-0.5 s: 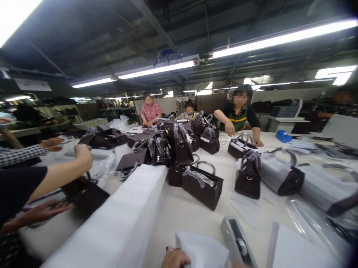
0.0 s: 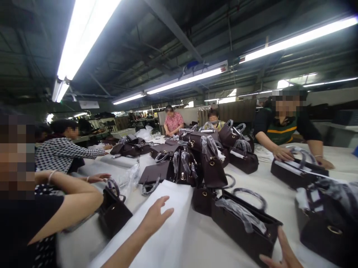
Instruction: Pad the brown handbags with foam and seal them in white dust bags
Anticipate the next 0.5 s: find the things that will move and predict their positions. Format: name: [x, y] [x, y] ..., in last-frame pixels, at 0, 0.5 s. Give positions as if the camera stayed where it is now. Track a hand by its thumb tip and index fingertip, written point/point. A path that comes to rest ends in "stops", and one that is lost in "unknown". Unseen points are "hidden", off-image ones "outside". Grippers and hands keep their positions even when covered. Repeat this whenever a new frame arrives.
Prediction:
brown handbag with plastic-wrapped handles: [245, 227] [217, 204]
left hand: [170, 210]/[168, 199] [166, 197]/[160, 191]
right hand: [265, 250]/[281, 228] [223, 211]/[240, 204]

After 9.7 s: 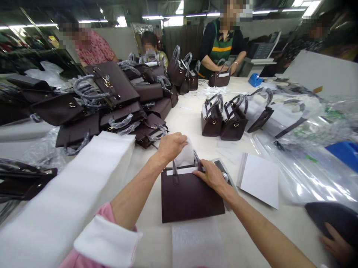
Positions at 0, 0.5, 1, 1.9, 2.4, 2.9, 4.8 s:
brown handbag with taped handles: [191, 195] [196, 197] [196, 193] [192, 188] [198, 198] [194, 214] hidden
white foam sheet: [185, 156] [184, 175] [183, 174] [192, 172] [193, 242] [190, 247] hidden
left hand: [187, 143]/[184, 143] [196, 184]/[197, 187] [190, 186]/[191, 180] [174, 165]/[173, 165] [173, 221]/[177, 210] [172, 224]/[174, 218] unknown
right hand: [194, 170]/[199, 167] [198, 168]/[195, 157] [189, 165]/[183, 167] [203, 163]/[203, 159] [231, 230]/[224, 219] outside unknown

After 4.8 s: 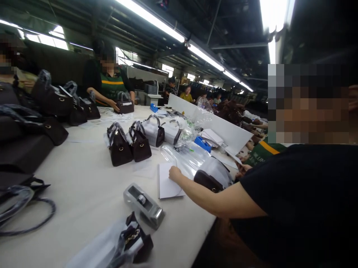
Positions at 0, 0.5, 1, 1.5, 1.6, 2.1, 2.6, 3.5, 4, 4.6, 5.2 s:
brown handbag with taped handles: hidden outside outside [96, 251] [96, 249] [97, 265] outside outside stops
white foam sheet: hidden outside outside [98, 261] [97, 254] [89, 253] outside outside outside outside outside

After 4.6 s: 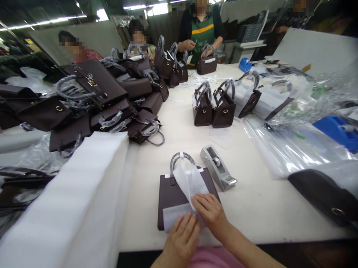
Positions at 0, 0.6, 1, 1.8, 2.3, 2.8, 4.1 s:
left hand: [195, 237]/[199, 227] [197, 227]/[198, 210] [197, 223]/[198, 211] [179, 224]/[178, 225] [193, 194]/[198, 182] [207, 210]/[210, 195] [207, 212]/[213, 207]
right hand: [197, 206]/[190, 199] [188, 191]/[174, 179] [190, 211]/[173, 198] [183, 220]/[179, 205] [193, 228]/[188, 226] [218, 209]/[215, 197] [215, 197]/[215, 197]

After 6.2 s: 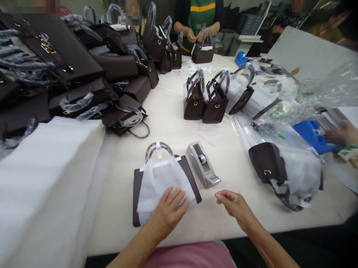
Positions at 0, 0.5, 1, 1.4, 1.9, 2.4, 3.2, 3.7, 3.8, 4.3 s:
brown handbag with taped handles: [166, 190] [166, 190] [166, 190] [166, 190] [166, 190] [166, 190] [167, 193] [161, 195] [163, 197] [163, 197]
left hand: [183, 209]/[189, 203] [183, 211]/[188, 206] [185, 211]/[187, 205] [185, 211]/[187, 205] [186, 212]/[193, 202] [186, 211]/[193, 203] [145, 223]/[131, 210] [139, 217]/[133, 207] [138, 216]/[134, 210] [138, 202]/[138, 204]
right hand: [215, 195]/[216, 200] [190, 195]/[192, 201] [189, 201]/[192, 198] [194, 206]/[196, 210] [194, 210]/[199, 218] [193, 195]/[188, 187] [146, 218]/[139, 200] [143, 214]/[135, 204] [145, 210]/[136, 203] [149, 212]/[135, 207]

